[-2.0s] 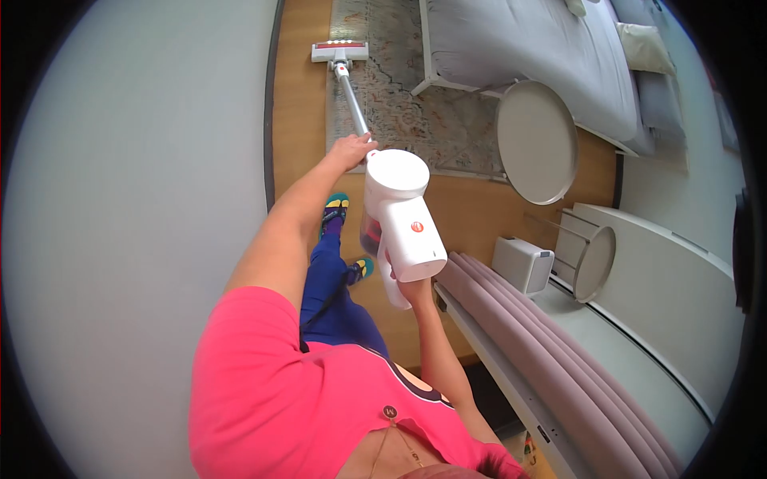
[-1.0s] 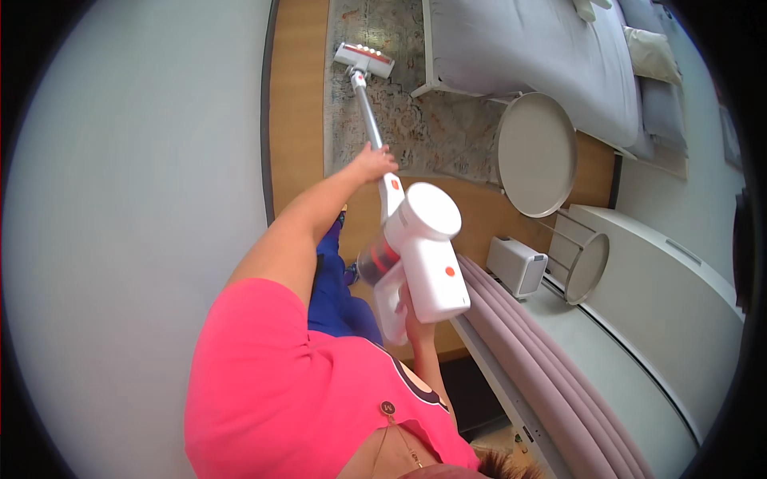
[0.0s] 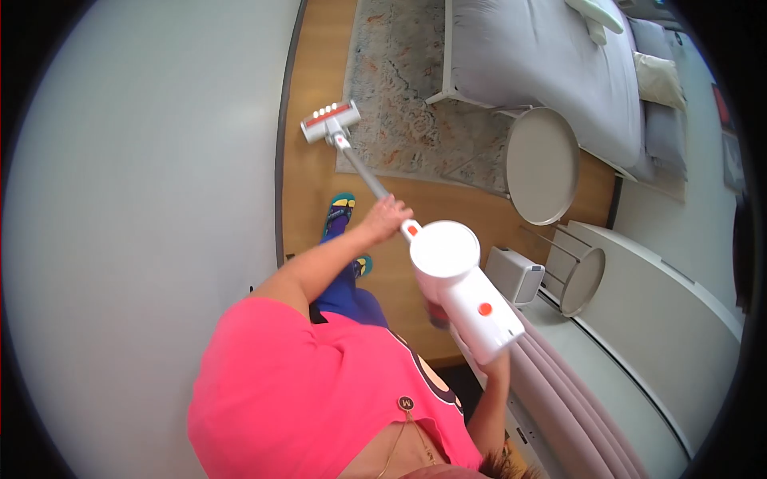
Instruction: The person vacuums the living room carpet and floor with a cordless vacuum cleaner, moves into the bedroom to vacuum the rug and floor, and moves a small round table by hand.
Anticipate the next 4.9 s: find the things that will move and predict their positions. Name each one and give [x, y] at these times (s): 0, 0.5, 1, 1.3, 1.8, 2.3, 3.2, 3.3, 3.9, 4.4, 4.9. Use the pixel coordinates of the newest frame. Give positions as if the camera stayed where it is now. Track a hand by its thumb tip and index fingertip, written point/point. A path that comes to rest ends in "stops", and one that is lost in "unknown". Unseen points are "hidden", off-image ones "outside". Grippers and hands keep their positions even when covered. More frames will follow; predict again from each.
white cordless stick vacuum: [446, 261] [400, 214] [453, 302] [440, 279] [460, 142] [480, 22] outside outside outside outside outside
left hand: [399, 224]/[405, 216] [379, 183]/[382, 177] [429, 258]/[438, 256] [425, 238]/[431, 235] [391, 112]/[402, 97] [393, 54]/[391, 45] outside outside outside outside outside
right hand: [464, 343]/[469, 322] [417, 309]/[428, 288] [437, 386]/[457, 366] [437, 365]/[454, 347] [437, 208]/[444, 192] [472, 57]/[475, 52] outside outside outside outside outside

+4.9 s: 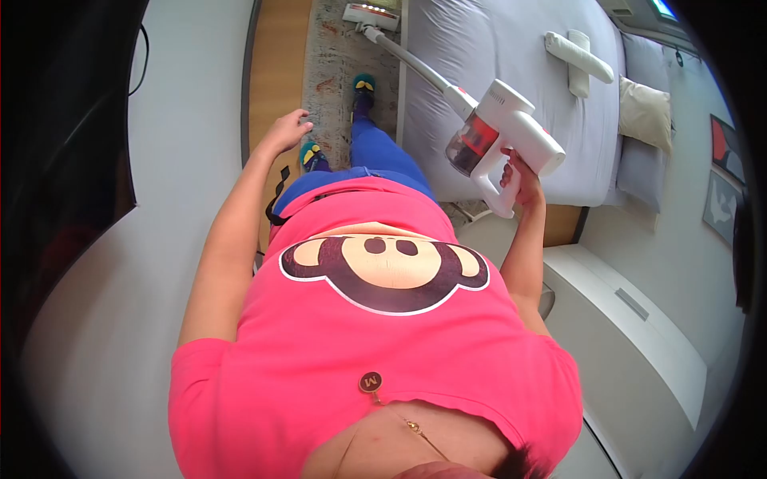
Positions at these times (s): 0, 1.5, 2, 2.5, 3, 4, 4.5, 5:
white cordless stick vacuum: [496, 117] [507, 111] [500, 58] [481, 41] [497, 238] [472, 11] outside [429, 24]
left hand: [311, 124]/[305, 113] [335, 156]/[326, 147] [365, 199]/[354, 188] [373, 212]/[361, 200] [346, 246]/[338, 232] [333, 166]/[322, 158] [325, 164]/[312, 157] [327, 194]/[314, 184]
right hand: [511, 153]/[502, 152] [517, 148]/[511, 146] [500, 99]/[499, 100] [466, 79]/[468, 86] [497, 277]/[497, 276] [471, 55]/[471, 64] outside [423, 72]/[427, 81]

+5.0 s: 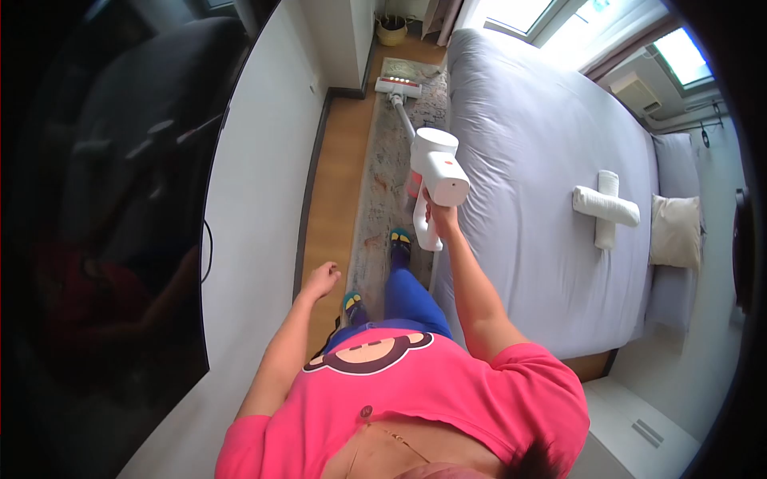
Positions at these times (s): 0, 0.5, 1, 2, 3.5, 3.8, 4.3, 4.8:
white cordless stick vacuum: [433, 151] [431, 303] [420, 262] [387, 44] [423, 350] [436, 377] [403, 290] [355, 198]
left hand: [339, 273]/[334, 264] [325, 328]/[321, 316] [316, 316]/[313, 305] [327, 237]/[320, 232] [343, 338]/[341, 327] [371, 354]/[369, 342] [369, 346]/[367, 333] [327, 265]/[325, 262]
right hand: [424, 190]/[428, 198] [423, 348]/[430, 354] [414, 308]/[421, 314] [376, 57]/[381, 68] [424, 394]/[426, 396] [440, 421]/[444, 421] [409, 336]/[416, 333] [346, 238]/[350, 241]

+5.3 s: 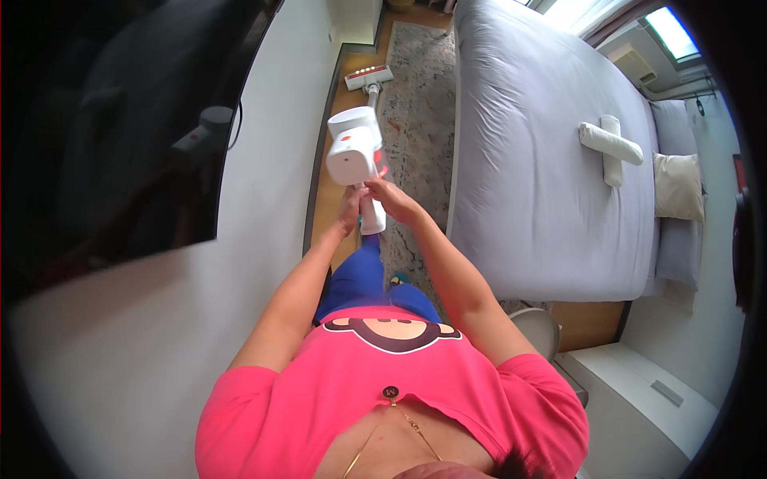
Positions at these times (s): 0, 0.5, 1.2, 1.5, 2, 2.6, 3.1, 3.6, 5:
white cordless stick vacuum: [356, 134] [318, 251] [302, 382] [310, 426] [311, 457] [315, 397] [325, 293] [368, 218] [455, 271]
left hand: [367, 186]/[368, 180] [328, 301]/[319, 296] [313, 417]/[306, 412] [321, 454]/[317, 451] outside [325, 435]/[316, 429] [326, 349]/[312, 336] [367, 277]/[353, 256] [440, 235]/[442, 250]
right hand: [366, 181]/[358, 184] [439, 310]/[434, 302] [435, 360]/[434, 349] [400, 401]/[401, 390] [404, 404]/[408, 390] [405, 383]/[409, 371] [437, 326]/[439, 315] [419, 308]/[415, 299] [447, 336]/[461, 317]

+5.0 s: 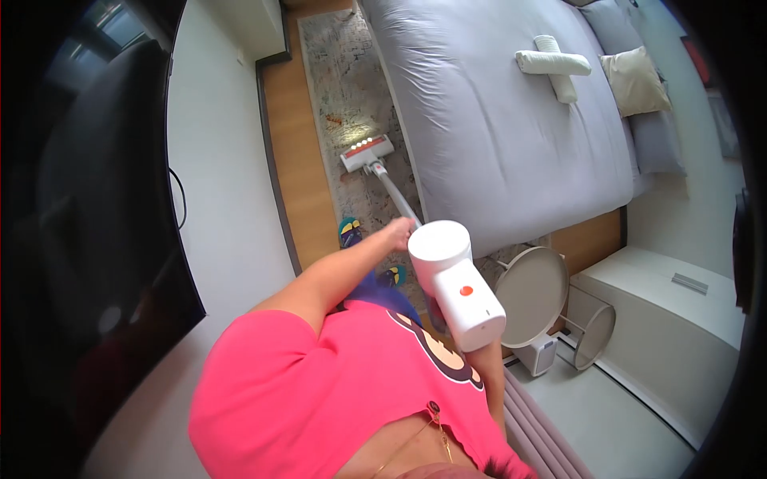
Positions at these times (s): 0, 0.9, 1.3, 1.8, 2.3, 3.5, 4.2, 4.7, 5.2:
white cordless stick vacuum: [440, 253] [397, 110] [374, 38] [401, 130] [423, 330] [432, 435] [444, 447] [508, 433] [506, 430]
round beige tray table: [531, 296] [531, 296] [531, 296] [531, 296] [531, 296] [531, 296] [531, 296] [525, 300] [505, 311]
left hand: [414, 218]/[422, 231] [372, 106]/[366, 109] [306, 144]/[307, 147] [334, 161]/[335, 162] [377, 270]/[376, 263] [415, 382]/[423, 379] [444, 395]/[452, 392] [495, 306]/[495, 306] [467, 313]/[468, 309]
right hand: [451, 326]/[459, 302] [396, 169]/[395, 153] [360, 68]/[364, 75] [396, 185]/[399, 171] [409, 388]/[424, 372] outside/[433, 476] [434, 478]/[435, 474] [497, 453]/[491, 449] [494, 451]/[491, 446]

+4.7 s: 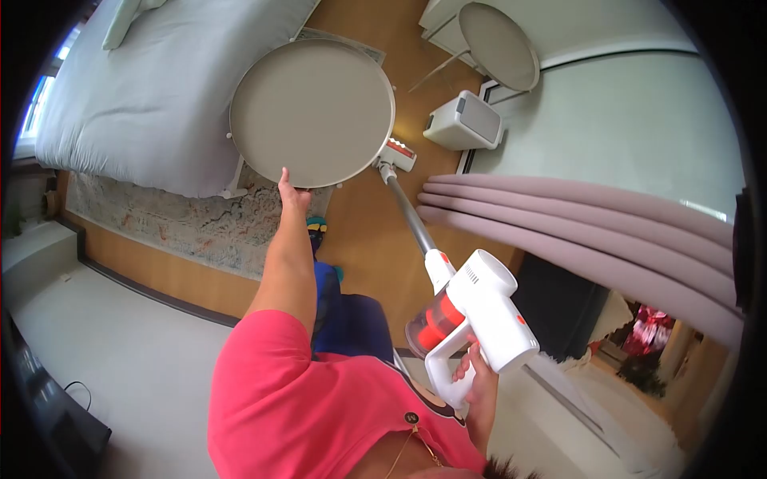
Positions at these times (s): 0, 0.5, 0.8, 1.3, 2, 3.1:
white cordless stick vacuum: [475, 289] [478, 279] [472, 286] [473, 287] [467, 259] [491, 202]
round beige tray table: [312, 114] [303, 153] [288, 218] [271, 293] [274, 296] [308, 280]
left hand: [284, 166]/[297, 162] [269, 210]/[280, 201] [258, 274]/[267, 264] [247, 346]/[256, 340] [258, 335]/[239, 343] [376, 240]/[367, 232]
right hand: [477, 343]/[471, 336] [487, 329]/[483, 320] [484, 326]/[479, 318] [484, 330]/[480, 322] [484, 322]/[488, 314] [525, 254]/[519, 234]

